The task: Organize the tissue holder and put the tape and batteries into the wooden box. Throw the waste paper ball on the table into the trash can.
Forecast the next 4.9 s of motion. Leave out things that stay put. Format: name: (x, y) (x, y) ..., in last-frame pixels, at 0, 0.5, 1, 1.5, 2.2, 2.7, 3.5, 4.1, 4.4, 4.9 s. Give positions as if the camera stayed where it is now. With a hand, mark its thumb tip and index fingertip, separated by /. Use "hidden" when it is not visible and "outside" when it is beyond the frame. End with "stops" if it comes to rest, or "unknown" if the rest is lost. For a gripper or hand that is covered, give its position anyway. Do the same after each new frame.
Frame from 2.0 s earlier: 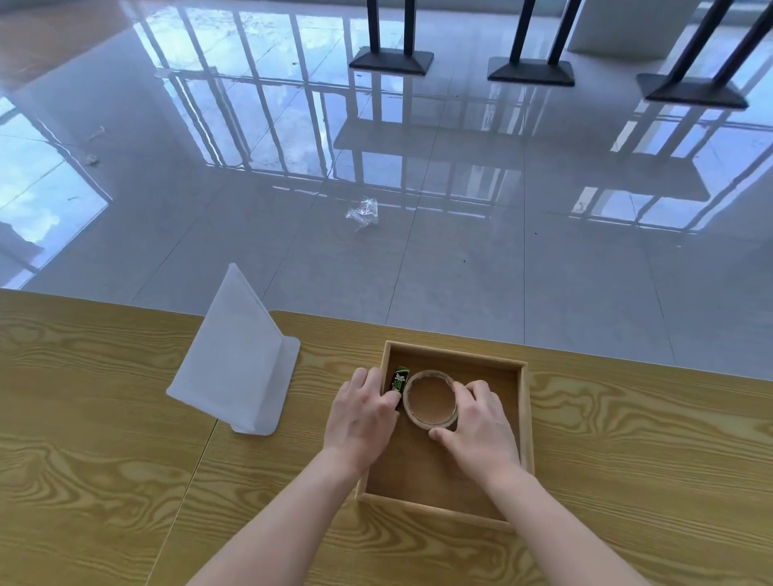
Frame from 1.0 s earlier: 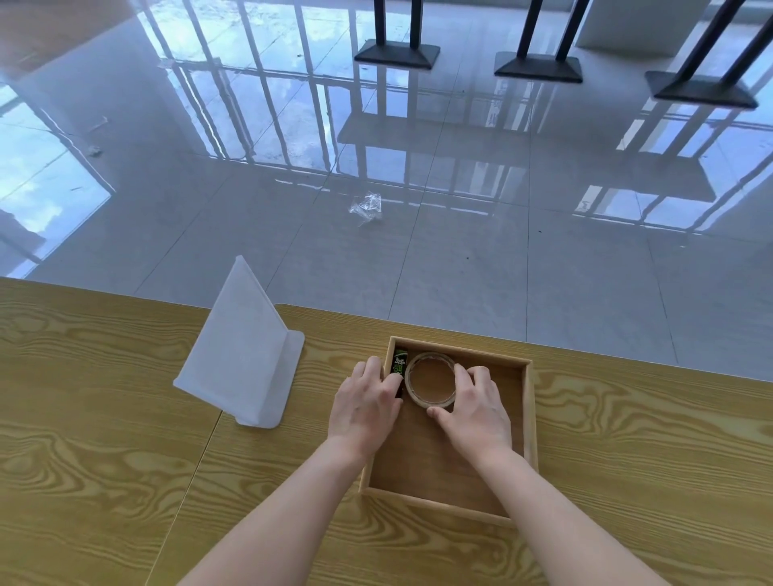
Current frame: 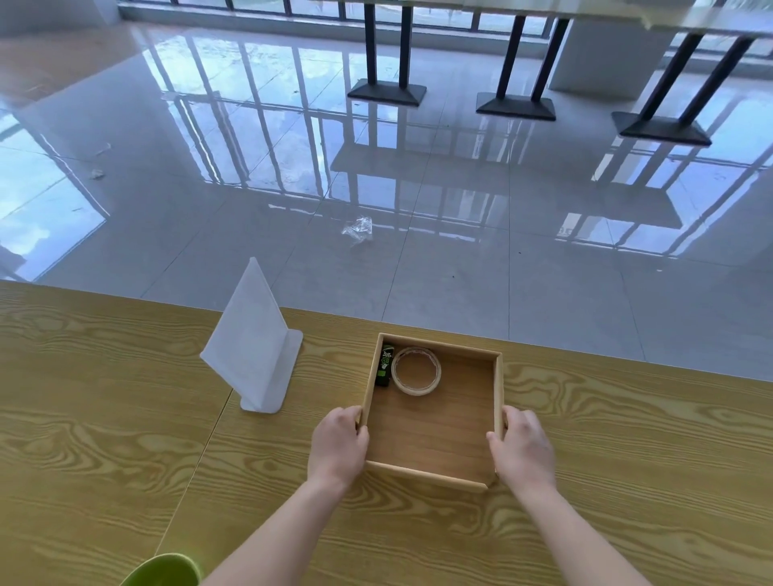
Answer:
green and black battery pack: (384, 365) (327, 357) (313, 351) stops
clear tape roll: (415, 371) (358, 360) (344, 353) stops
shallow wooden box: (434, 411) (376, 397) (362, 389) (362, 391) (362, 391) (359, 386) stops
left hand: (361, 422)/(363, 421) (300, 418)/(303, 428) (286, 411)/(286, 423) (283, 410)/(285, 421) (285, 410)/(288, 414) (309, 415)/(302, 376) (343, 427)/(329, 369) (426, 463)/(418, 389) (511, 512)/(505, 428) outside/(713, 562)
right hand: (492, 431)/(503, 409) (434, 411)/(439, 388) (418, 404)/(424, 380) (415, 405)/(424, 380) (415, 407)/(424, 382) (409, 400)/(422, 376) (397, 431)/(416, 386) (466, 480)/(497, 430) (568, 543)/(604, 489) outside

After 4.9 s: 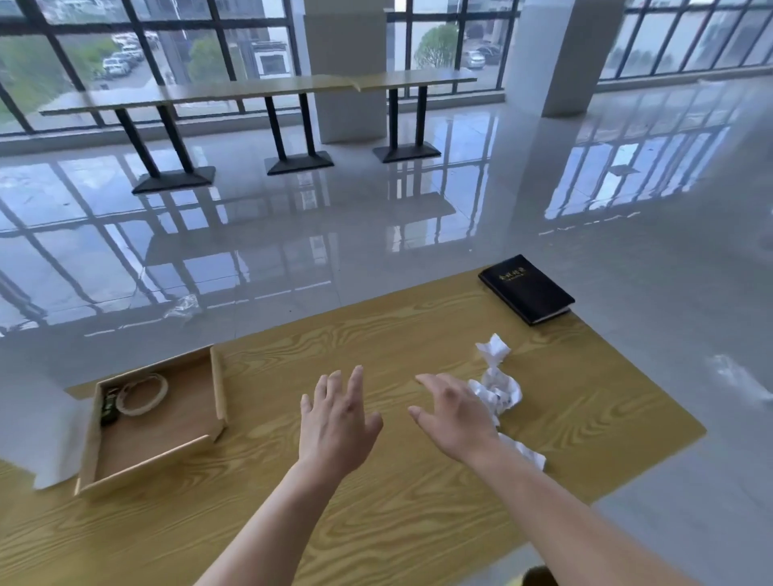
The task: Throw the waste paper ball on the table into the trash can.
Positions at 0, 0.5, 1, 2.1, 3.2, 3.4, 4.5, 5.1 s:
crumpled white paper ball: (525, 454) (525, 454) (499, 461) (617, 523) outside outside outside outside
crumpled white paper ball: (483, 400) (483, 400) (477, 408) (564, 478) outside stops
left hand: (378, 408)/(355, 362) (465, 431)/(460, 422) (477, 425)/(483, 420) (555, 502)/(572, 510) outside outside outside outside
right hand: (409, 403)/(418, 370) (520, 450)/(515, 431) (508, 478)/(506, 451) (647, 559)/(647, 534) outside outside outside outside

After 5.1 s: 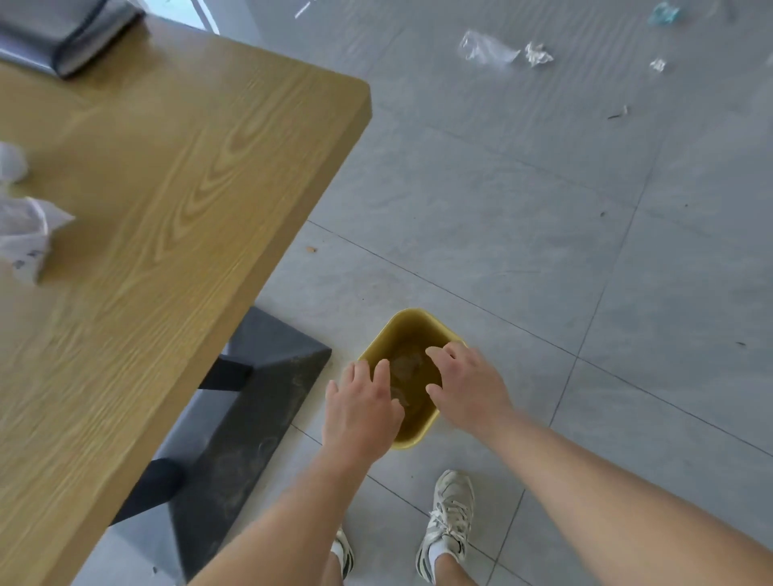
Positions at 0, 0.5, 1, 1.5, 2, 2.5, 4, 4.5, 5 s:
crumpled paper ball with print: (27, 233) (27, 233) (27, 233) (27, 233) (27, 233) (9, 230) (82, 216) (81, 211) (101, 237)
small crumpled white paper ball: (8, 163) (8, 163) (8, 163) (8, 163) (8, 163) (8, 163) outside outside outside
left hand: (397, 387)/(386, 363) (387, 383)/(357, 318) (132, 375)/(56, 273) outside outside outside outside outside outside
right hand: (429, 381)/(430, 346) (423, 350)/(430, 287) (287, 305)/(280, 217) outside outside outside (55, 197)/(58, 216) (49, 207)/(53, 219) (57, 250)/(66, 242)

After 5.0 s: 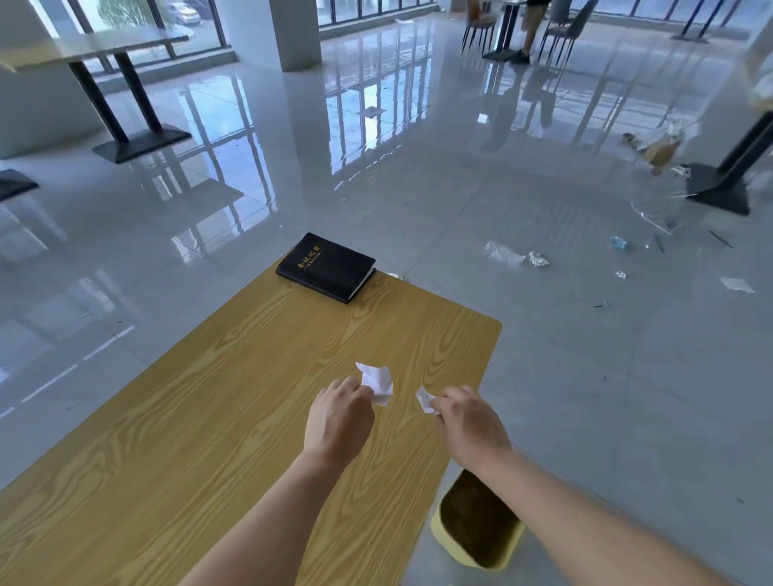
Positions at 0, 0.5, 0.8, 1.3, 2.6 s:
crumpled paper ball with print: (426, 400) (504, 408) (548, 426) (549, 489) (490, 494)
small crumpled white paper ball: (377, 382) (464, 399) (515, 430) (511, 506) (483, 513)
left hand: (353, 407)/(358, 414) (446, 422)/(452, 428) (508, 453)/(514, 462) (510, 516)/(510, 519) (480, 521)/(481, 522)
right hand: (441, 409)/(431, 404) (519, 414)/(510, 411) (567, 430)/(556, 427) (558, 494)/(552, 495) (506, 500)/(503, 494)

